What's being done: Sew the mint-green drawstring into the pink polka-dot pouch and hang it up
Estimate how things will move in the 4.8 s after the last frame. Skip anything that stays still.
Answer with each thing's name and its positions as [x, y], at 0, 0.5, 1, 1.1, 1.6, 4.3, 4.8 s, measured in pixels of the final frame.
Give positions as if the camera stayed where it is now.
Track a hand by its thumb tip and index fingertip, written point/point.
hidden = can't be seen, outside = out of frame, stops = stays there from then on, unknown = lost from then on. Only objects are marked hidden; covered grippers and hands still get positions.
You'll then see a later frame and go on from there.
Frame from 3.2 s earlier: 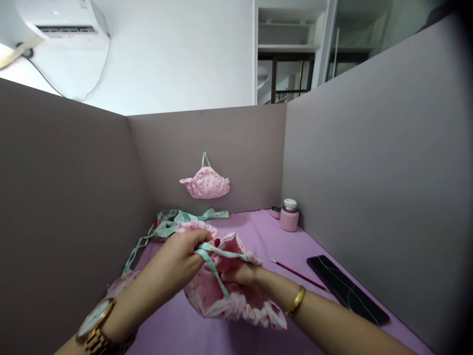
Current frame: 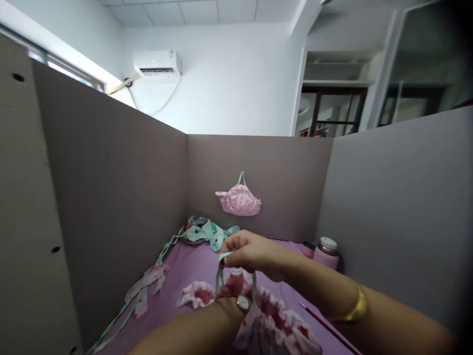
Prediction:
pink polka-dot pouch with mint-green straps: [255, 318] [256, 319] [244, 293] [244, 277] [246, 259] [218, 279] [220, 311]
right hand: [221, 272]/[225, 271] [224, 238]/[228, 239] [244, 220]/[250, 221] [247, 217]/[254, 218] [254, 193]/[262, 195] [222, 252]/[220, 250] [227, 243]/[224, 242]

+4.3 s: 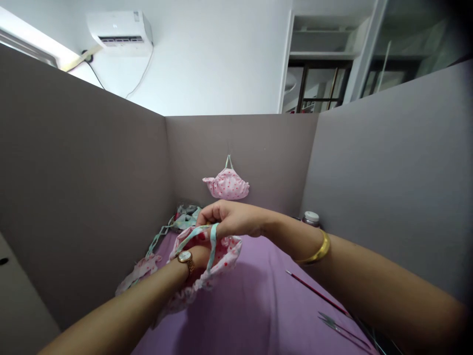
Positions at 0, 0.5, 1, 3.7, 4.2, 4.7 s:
pink polka-dot pouch with mint-green straps: [201, 268] [209, 295] [207, 291] [220, 195] [221, 227] [222, 278]
right hand: [205, 240]/[202, 238] [214, 229]/[210, 228] [212, 240]/[205, 233] unknown

